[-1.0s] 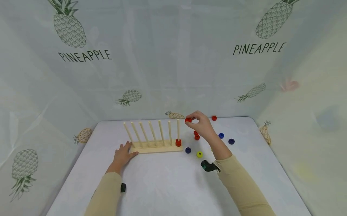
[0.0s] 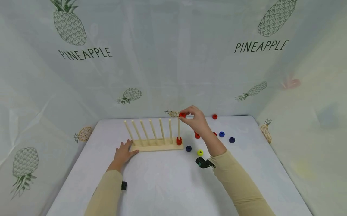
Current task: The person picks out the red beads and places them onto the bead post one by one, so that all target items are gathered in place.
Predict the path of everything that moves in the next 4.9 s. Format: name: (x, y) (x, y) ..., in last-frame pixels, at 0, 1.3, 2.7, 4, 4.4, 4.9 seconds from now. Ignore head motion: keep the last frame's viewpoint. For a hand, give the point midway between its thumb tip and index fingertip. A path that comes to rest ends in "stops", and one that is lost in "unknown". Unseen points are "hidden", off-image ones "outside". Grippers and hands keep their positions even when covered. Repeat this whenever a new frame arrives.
red bead: (182, 115) (179, 116) (179, 118) (179, 137) stops
right hand: (180, 116) (177, 117) (176, 120) (178, 120) (179, 121) (183, 123)

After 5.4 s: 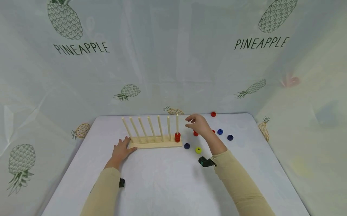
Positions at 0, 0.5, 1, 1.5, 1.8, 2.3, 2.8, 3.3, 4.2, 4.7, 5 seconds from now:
right hand: (186, 124) (191, 126) (194, 128) (195, 131) stops

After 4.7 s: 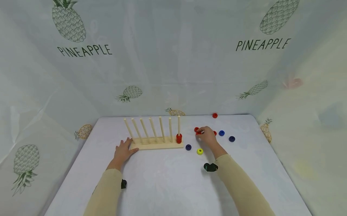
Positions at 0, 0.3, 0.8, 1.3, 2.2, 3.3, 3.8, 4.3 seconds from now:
red bead: (198, 133) (198, 132) (198, 129) (196, 127) (192, 122) (187, 116) (183, 113) (180, 112)
right hand: (199, 135) (198, 134) (197, 131) (195, 129) (191, 123) (186, 117) (182, 115) (178, 113)

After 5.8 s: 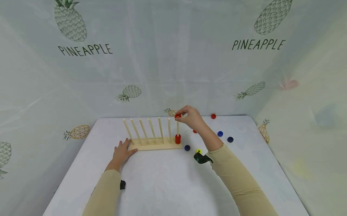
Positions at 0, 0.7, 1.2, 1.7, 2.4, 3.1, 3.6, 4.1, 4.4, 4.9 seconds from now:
red bead: (178, 116) (178, 115) (178, 116) (178, 116) (178, 132) stops
right hand: (176, 117) (176, 116) (176, 118) (176, 117) (178, 117) (186, 121) (193, 125) (198, 127) (202, 129) (206, 131)

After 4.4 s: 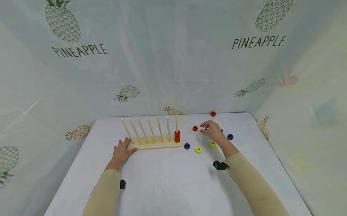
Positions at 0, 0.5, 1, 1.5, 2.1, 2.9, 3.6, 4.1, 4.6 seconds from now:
right hand: (202, 130) (206, 132) stops

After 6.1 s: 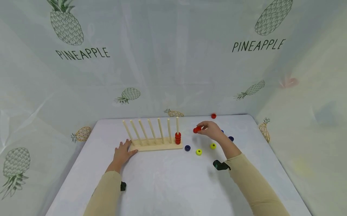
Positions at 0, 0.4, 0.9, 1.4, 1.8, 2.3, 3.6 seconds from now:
red bead: (198, 128) (195, 125) (191, 120) (186, 116) (183, 114) (179, 114) (177, 116)
right hand: (199, 130) (195, 127) (191, 121) (185, 117) (182, 115) (178, 115) (176, 117)

